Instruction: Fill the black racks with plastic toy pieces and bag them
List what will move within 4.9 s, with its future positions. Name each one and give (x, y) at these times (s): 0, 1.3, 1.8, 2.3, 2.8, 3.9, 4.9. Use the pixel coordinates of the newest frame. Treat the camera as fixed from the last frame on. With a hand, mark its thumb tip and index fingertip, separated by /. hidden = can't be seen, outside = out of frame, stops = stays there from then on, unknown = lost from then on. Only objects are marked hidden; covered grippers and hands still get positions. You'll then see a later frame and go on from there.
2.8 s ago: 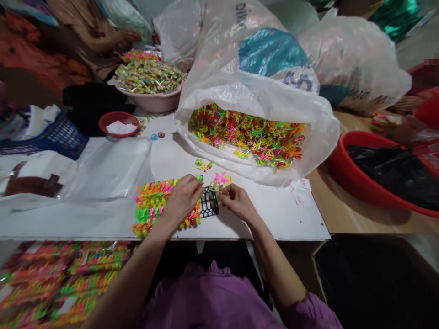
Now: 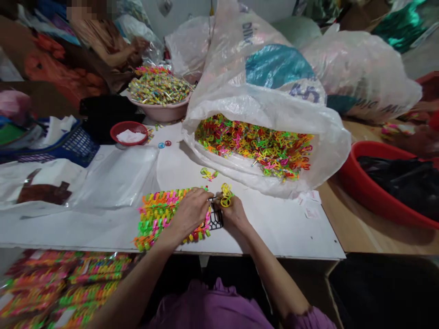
black rack with colorful toy pieces: (180, 217) (178, 208) (173, 220) (173, 218) (172, 218) (169, 220) (176, 216)
bunch of pink and blue toy pieces: hidden hidden (240, 185) (228, 202) (214, 219) hidden hidden
left hand: (211, 197)/(214, 194) (212, 201)/(214, 199) (210, 202)/(210, 202) (204, 197)/(207, 193) (215, 226)/(215, 214) (205, 230)/(211, 225) (206, 197)/(207, 197)

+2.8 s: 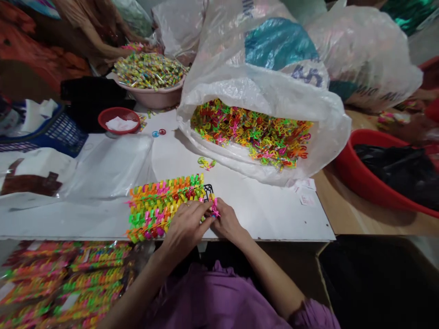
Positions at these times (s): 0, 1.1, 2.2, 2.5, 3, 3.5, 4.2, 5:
black rack with colorful toy pieces: (171, 207) (168, 209) (175, 205) (174, 206) (174, 205) (172, 200) (174, 202) (171, 198)
bunch of yellow and red toy pieces: hidden hidden (228, 179) (212, 186) hidden hidden hidden hidden
left hand: (215, 215)/(215, 204) (205, 219)/(211, 214) (206, 186)/(206, 187) (206, 186)/(209, 183) (216, 185)/(218, 185) unknown
right hand: (212, 213)/(209, 211) (221, 204)/(218, 201) (218, 188)/(216, 187) (215, 193)/(211, 193) (213, 191)/(209, 190) (217, 191)/(216, 187) (225, 202)/(221, 200) (222, 201)/(218, 197)

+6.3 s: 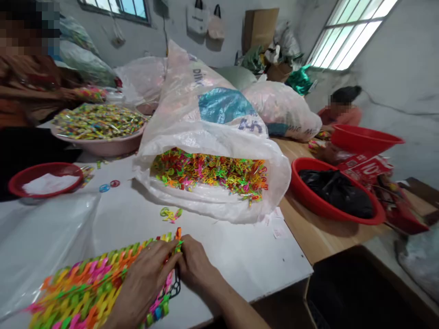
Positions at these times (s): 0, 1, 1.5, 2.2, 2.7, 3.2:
black rack with colorful toy pieces: (110, 292) (122, 303) outside outside outside outside
bunch of green and magenta toy pieces: hidden hidden (214, 233) (187, 281) hidden hidden
left hand: (179, 258)/(182, 246) (179, 257)/(181, 256) (180, 250)/(178, 250) (186, 304)/(185, 282) outside outside/(115, 319)
right hand: (179, 256)/(174, 251) (232, 199)/(228, 200) (220, 244)/(221, 244) (185, 289)/(181, 289) unknown

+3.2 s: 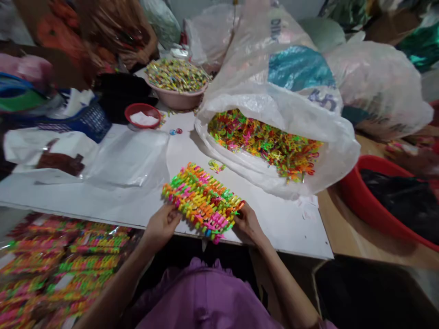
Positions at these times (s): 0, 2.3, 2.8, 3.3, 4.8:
black rack with colorful toy pieces: (202, 201) (181, 180) stops
clear plastic bag: hidden (143, 164) (132, 162) (101, 137) (169, 149)
left hand: (182, 212)/(181, 209) (130, 150)/(137, 153) (119, 129)/(114, 129) (134, 46)/(131, 57) (135, 129)/(135, 136)

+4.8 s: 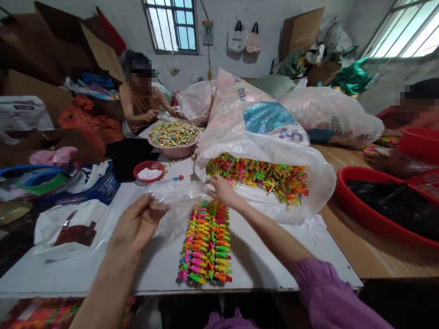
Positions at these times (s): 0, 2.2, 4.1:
black rack with colorful toy pieces: (207, 242) (221, 270) (189, 236)
clear plastic bag: (180, 203) (217, 252) (194, 236)
left hand: (155, 196)/(155, 201) (195, 239)/(191, 235) (148, 223)/(154, 229)
right hand: (210, 188)/(208, 182) (242, 232)/(240, 228) (236, 205)/(238, 214)

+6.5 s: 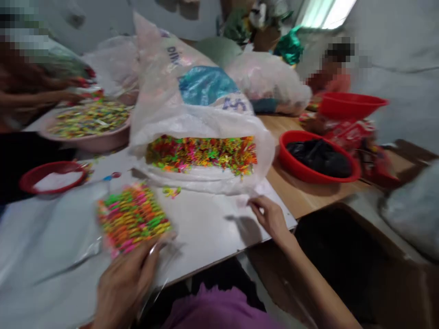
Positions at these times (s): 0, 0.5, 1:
black rack with colorful toy pieces: (132, 219) (124, 228) (89, 231)
clear plastic bag: (135, 228) (125, 233) (92, 240)
left hand: (160, 250)/(159, 240) (158, 251)/(165, 236) (83, 221)/(96, 205)
right hand: (249, 206)/(246, 206) (158, 249)/(152, 249) (135, 264)/(109, 255)

